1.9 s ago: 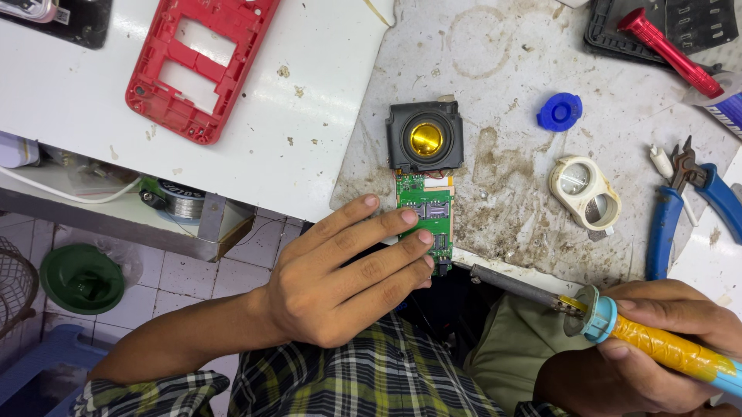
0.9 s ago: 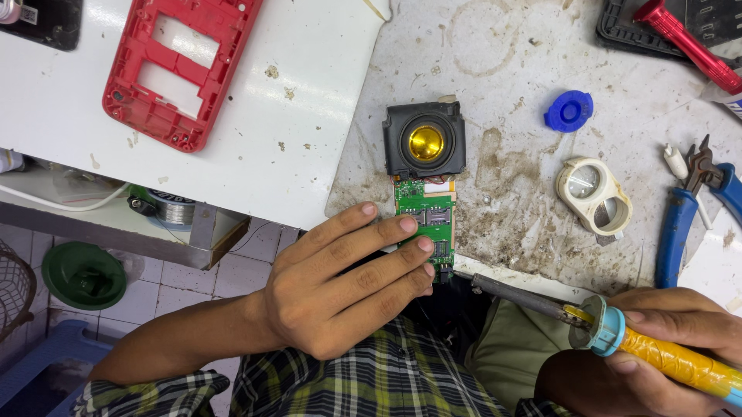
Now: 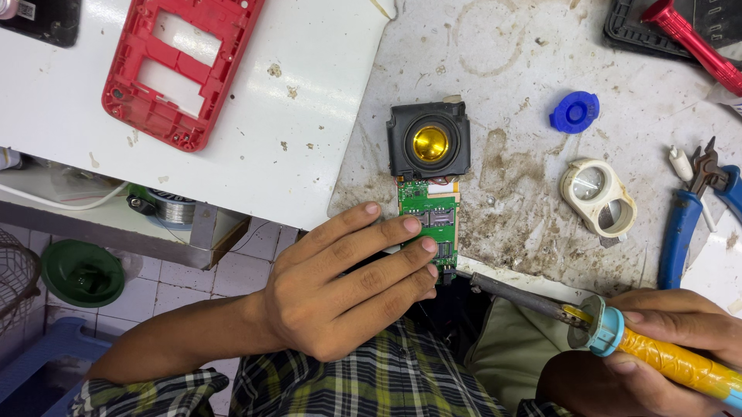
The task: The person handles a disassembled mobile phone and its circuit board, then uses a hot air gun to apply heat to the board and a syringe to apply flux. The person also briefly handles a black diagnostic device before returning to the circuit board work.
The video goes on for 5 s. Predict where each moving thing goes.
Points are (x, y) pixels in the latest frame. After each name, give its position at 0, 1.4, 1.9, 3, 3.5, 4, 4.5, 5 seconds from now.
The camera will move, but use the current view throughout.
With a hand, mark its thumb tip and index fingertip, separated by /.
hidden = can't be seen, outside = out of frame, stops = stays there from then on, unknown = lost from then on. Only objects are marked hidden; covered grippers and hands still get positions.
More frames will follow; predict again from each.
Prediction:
green phone circuit board with speaker: (429, 186) (428, 192) (431, 185) (424, 195) (427, 203) (403, 172) (424, 197) (428, 233)
yellow and blue soldering iron: (620, 332) (592, 325) (574, 321) (581, 321) (649, 327) hidden hidden hidden
left hand: (435, 290)/(428, 271) (454, 267)/(441, 252) (425, 278)/(463, 263) (430, 286)/(444, 273) (416, 330)/(397, 300) (394, 272)/(399, 260) (403, 287)/(411, 296) (396, 343)/(385, 338)
right hand: (626, 348)/(623, 311) (598, 331)/(626, 300) (587, 340)/(595, 310) (578, 311)/(600, 310) (664, 333)/(650, 327) outside outside (492, 243)/(523, 144)

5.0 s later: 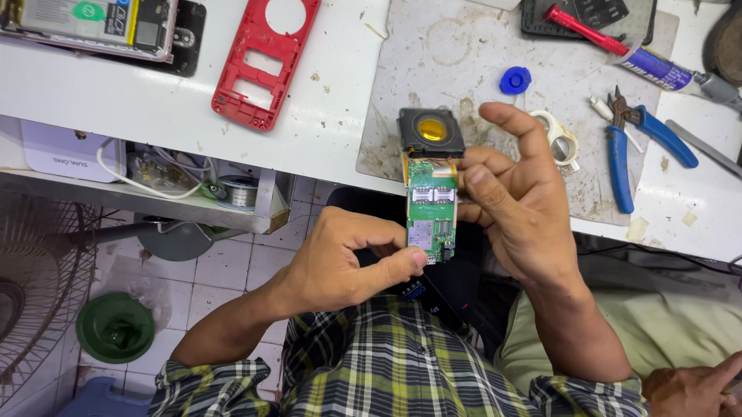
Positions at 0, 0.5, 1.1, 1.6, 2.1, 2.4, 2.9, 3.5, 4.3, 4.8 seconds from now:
green phone circuit board with speaker: (431, 180) (478, 222) (489, 228) (439, 154) stops
flux syringe with red plunger: (632, 56) (632, 56) (632, 56) (632, 56) (632, 56) (632, 56) (632, 56) (632, 56) (641, 54) (698, 26)
left hand: (418, 260)/(410, 268) (428, 282)/(416, 268) (428, 278)/(420, 263) (418, 228)/(409, 236) (413, 226)/(409, 231) (412, 224)/(410, 234) (409, 248)/(385, 220) (389, 212)/(429, 158) (397, 212)/(423, 167) (394, 209)/(422, 180)
right hand: (475, 165)/(487, 104) (517, 222)/(562, 157) (524, 235)/(559, 176) (473, 141)/(495, 78) (483, 128)/(486, 81) (486, 125)/(504, 60) (698, 166)/(707, 141) (659, 134)/(664, 116) (649, 85)/(671, 52) (685, 61)/(690, 47)

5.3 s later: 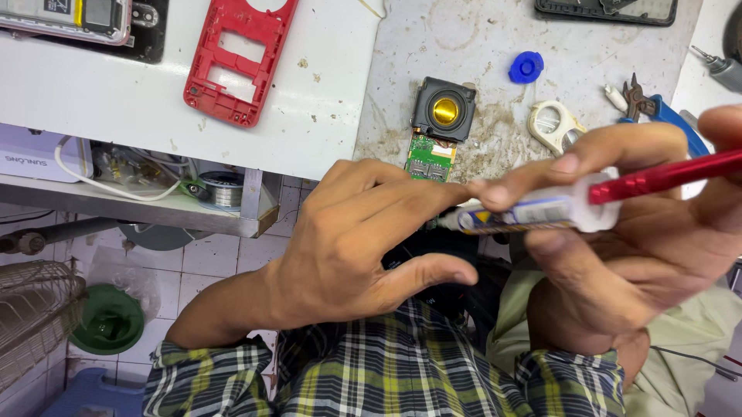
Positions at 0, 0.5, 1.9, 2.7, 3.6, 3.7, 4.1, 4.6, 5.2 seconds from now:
flux syringe with red plunger: (580, 205) (556, 228) (661, 353) (530, 282) (515, 268) (515, 267) (513, 266) (505, 262) (538, 229)
left hand: (467, 279)/(452, 196) (466, 228)/(457, 187) (399, 232)/(405, 141) (431, 241)/(450, 147) (432, 245)/(447, 152) (433, 245)/(447, 153) (431, 244)/(448, 153) (434, 241)/(447, 152) (440, 264)/(445, 151)
right hand: (549, 222)/(709, 119) (643, 246)/(680, 192) outside/(559, 345) (627, 390)/(606, 364) (623, 379)/(591, 359) (647, 372)/(593, 358) (594, 364)/(596, 362) (613, 348)/(591, 353) (673, 302)/(651, 299)

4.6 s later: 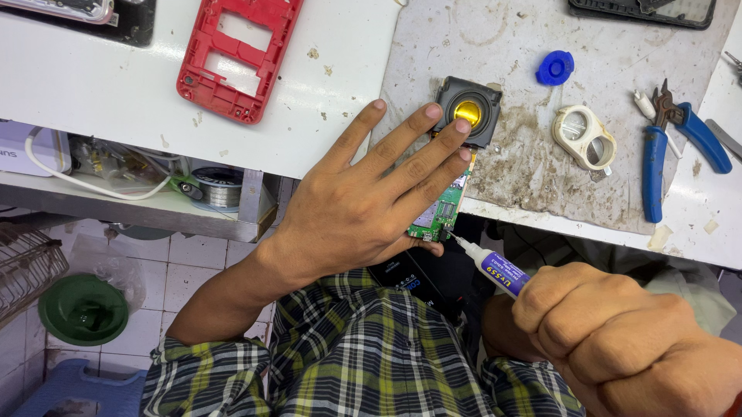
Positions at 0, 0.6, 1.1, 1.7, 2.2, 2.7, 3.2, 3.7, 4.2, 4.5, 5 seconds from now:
flux syringe with red plunger: (533, 294) (563, 253) (555, 228) (565, 240) (545, 249) (517, 267) (569, 288) (630, 46) (649, 55) stops
left hand: (441, 253)/(460, 161) (449, 280)/(458, 160) (449, 277)/(458, 160) unknown
right hand: (658, 402)/(619, 392) (715, 346)/(680, 332) (715, 259)/(689, 284) (734, 277)/(706, 292) (689, 365)/(683, 327) (574, 379)/(634, 369) (677, 380)/(693, 368) (612, 62)/(628, 75) (441, 251)/(479, 222) (424, 239)/(451, 212) (446, 235)/(481, 203)

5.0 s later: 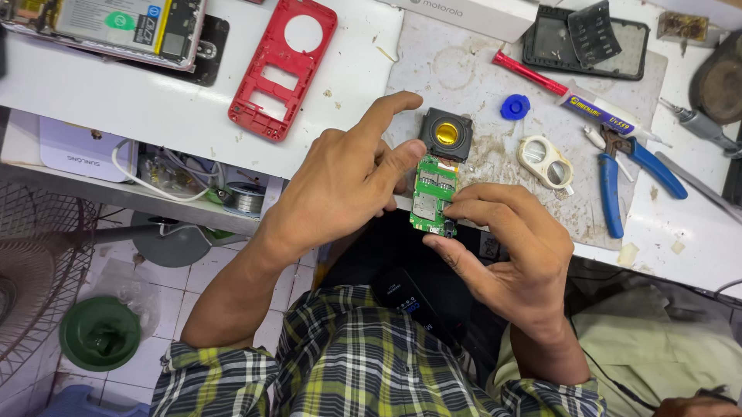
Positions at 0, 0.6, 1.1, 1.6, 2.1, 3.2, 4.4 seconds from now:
green phone circuit board with speaker: (439, 170) (498, 141) (524, 125) (493, 117) (428, 163) stops
left hand: (422, 145)/(413, 99) (477, 99)/(473, 116) (487, 100)/(467, 125) (486, 80)/(478, 71) (450, 147)/(429, 106) (427, 263)/(420, 241) (391, 284)/(394, 278)
right hand: (429, 239)/(455, 210) (541, 170)/(542, 148) (637, 121)/(587, 114) (521, 167)/(535, 140) (422, 229)/(435, 205) (646, 294)/(579, 195) (458, 281)/(448, 277)

